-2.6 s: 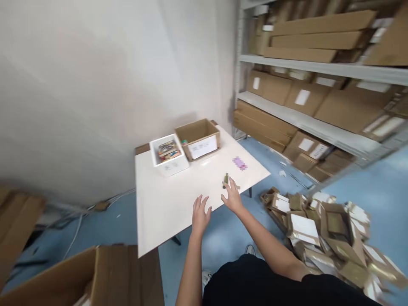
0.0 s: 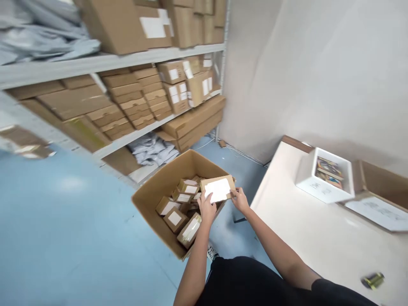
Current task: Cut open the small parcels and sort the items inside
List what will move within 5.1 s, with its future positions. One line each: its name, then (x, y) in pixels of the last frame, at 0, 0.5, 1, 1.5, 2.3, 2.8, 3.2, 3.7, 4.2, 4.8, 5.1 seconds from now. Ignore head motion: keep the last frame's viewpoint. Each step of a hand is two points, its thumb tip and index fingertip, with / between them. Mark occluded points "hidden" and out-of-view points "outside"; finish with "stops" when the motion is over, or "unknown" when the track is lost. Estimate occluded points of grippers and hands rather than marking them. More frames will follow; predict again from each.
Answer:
small taped cardboard parcel with white label: (218, 190) (290, 210) (303, 212) (329, 221) (316, 218) (321, 220) (321, 219) (324, 222) (317, 222) stops
yellow and black utility knife: (373, 280) (373, 280) (373, 280) (373, 280) (346, 234) (331, 209) (319, 218) (348, 248) (339, 226) (339, 241) (334, 241)
left hand: (212, 203)/(213, 194) (282, 224)/(281, 211) (294, 220)/(294, 210) (317, 212)/(323, 202) (316, 222)/(310, 205) (322, 227)/(310, 204) (322, 228)/(311, 206) (324, 228)/(315, 211) (314, 231)/(306, 220) (314, 228)/(316, 221) (315, 229)/(316, 221)
right hand: (233, 198)/(230, 191) (299, 231)/(297, 219) (314, 234)/(309, 224) (342, 239)/(340, 233) unknown

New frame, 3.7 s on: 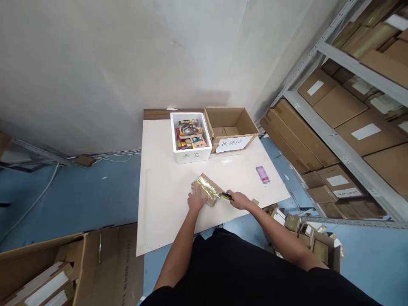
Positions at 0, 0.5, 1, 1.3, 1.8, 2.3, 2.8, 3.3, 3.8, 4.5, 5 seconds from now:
yellow and black utility knife: (226, 196) (219, 181) (221, 195) (219, 198) (225, 194) (215, 175) (220, 177) (219, 189) (220, 195) (231, 181) (225, 184)
left hand: (209, 196)/(200, 185) (204, 205)/(197, 199) (202, 204)/(203, 194) (204, 203)/(203, 194) (202, 195)/(200, 187) (195, 201)/(197, 194) (199, 201)/(199, 194) (203, 199)/(203, 191) (204, 199)/(203, 192) (207, 204)/(209, 197) (209, 206)/(209, 199)
right hand: (231, 201)/(225, 194) (215, 191)/(221, 180) (224, 199)/(222, 192) (222, 207)/(219, 199) (219, 199)/(228, 190) (208, 181)/(218, 171) (212, 186)/(222, 175) (220, 193)/(218, 186) (222, 201)/(219, 194) (223, 182)/(233, 178) (226, 189)/(222, 182)

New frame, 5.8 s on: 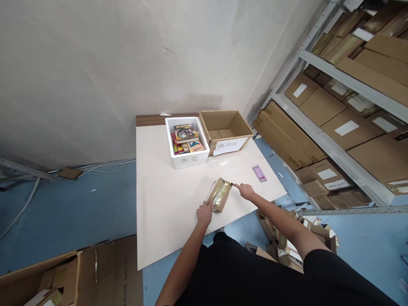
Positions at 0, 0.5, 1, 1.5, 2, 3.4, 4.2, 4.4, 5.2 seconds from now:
small taped cardboard parcel with white label: (220, 195) (220, 193) (214, 190) (199, 194) (184, 203) (197, 196) (202, 197) stops
yellow and black utility knife: (235, 185) (234, 188) (227, 185) (215, 189) (204, 195) (215, 209) (222, 197) (219, 198) (225, 199)
left hand: (212, 206)/(212, 201) (218, 207)/(215, 201) (207, 206)/(207, 197) (193, 217)/(193, 200) (175, 208)/(172, 196) (197, 208)/(188, 193) (201, 204)/(200, 194) (202, 204)/(200, 194) (205, 203)/(200, 194)
right hand: (242, 191)/(234, 185) (231, 193)/(236, 188) (224, 185)/(223, 190) (212, 187)/(213, 194) (201, 195)/(203, 200) (222, 219)/(214, 211) (224, 202)/(222, 193) (222, 202)/(220, 194) (221, 201)/(227, 193)

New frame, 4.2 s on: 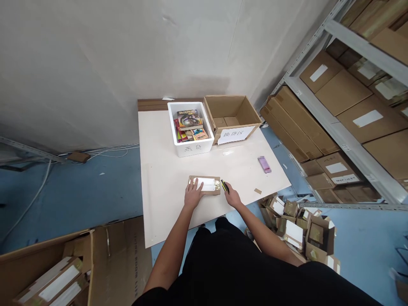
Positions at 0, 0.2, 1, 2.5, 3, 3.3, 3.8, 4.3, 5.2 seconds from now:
small taped cardboard parcel with white label: (205, 185) (205, 185) (206, 184) (208, 180) (208, 180) (208, 181) (208, 180) (207, 180) (220, 181)
yellow and black utility knife: (225, 187) (222, 187) (228, 188) (229, 168) (226, 178) (227, 180) (229, 182) (244, 181) (244, 172)
left hand: (204, 192)/(203, 183) (204, 192)/(203, 183) (208, 192)/(203, 183) (210, 191)/(210, 183) (209, 190)/(209, 181) (209, 190)/(208, 181) (208, 190)/(208, 181) (208, 184)/(203, 179) (221, 186)/(212, 180)
right hand: (226, 191)/(225, 183) (225, 192)/(223, 184) (224, 191)/(230, 183) (227, 170)/(232, 165) (227, 181)/(225, 175) (231, 184)/(227, 178) (233, 187)/(229, 181) (244, 179)/(244, 181) (223, 182)/(224, 175)

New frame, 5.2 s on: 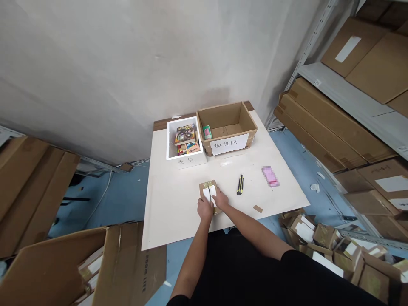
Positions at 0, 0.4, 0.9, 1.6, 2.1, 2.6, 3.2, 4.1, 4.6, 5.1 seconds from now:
small taped cardboard parcel with white label: (210, 195) (211, 200) (211, 199) (209, 201) (210, 201) (207, 199) (207, 197) (206, 194) (204, 194) (181, 199)
small green product box: hidden hidden hidden hidden (205, 196) (205, 196) (202, 191) (200, 193) (197, 196) (213, 187)
left hand: (209, 201)/(201, 193) (206, 202)/(203, 194) (205, 202)/(204, 194) (200, 202)/(194, 196) (200, 205)/(197, 196) (209, 206)/(210, 212) (213, 214)/(212, 214) (211, 211)/(211, 212) (209, 210)/(209, 211) (183, 215)/(184, 216)
right hand: (213, 196)/(216, 188) (212, 195)/(217, 184) (212, 195)/(216, 184) (211, 203)/(217, 186) (224, 198)/(226, 185) (217, 192)/(212, 183) (212, 185)/(209, 182) (203, 189)/(206, 186) (203, 187)/(197, 180) (217, 181)/(214, 173)

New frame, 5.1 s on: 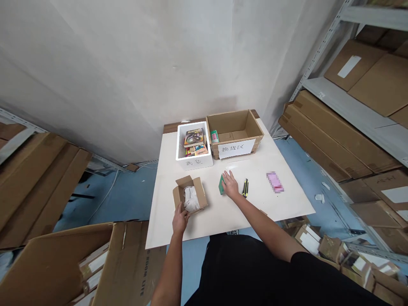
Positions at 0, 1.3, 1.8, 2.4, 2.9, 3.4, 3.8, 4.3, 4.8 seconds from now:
small green product box: (223, 184) (225, 187) (223, 191) (231, 203) stops
pink tumbler with silver lid: hidden (225, 188) (223, 190) (233, 170) (223, 181) (223, 176) (219, 174) (220, 175) (222, 177)
left hand: (190, 213)/(190, 215) (226, 188)/(228, 184) (223, 199)/(224, 184) (225, 194)/(216, 172) (224, 174)/(202, 154) (224, 167)/(204, 146) (223, 169)/(202, 148) (223, 168)/(202, 146) (227, 172)/(205, 148)
right hand: (224, 182)/(222, 174) (231, 190)/(229, 181) (223, 195)/(225, 189) (230, 166)/(235, 159) (224, 184)/(224, 163) (221, 189)/(233, 160) (218, 191)/(230, 161) (218, 192)/(233, 161) (219, 193)/(233, 162)

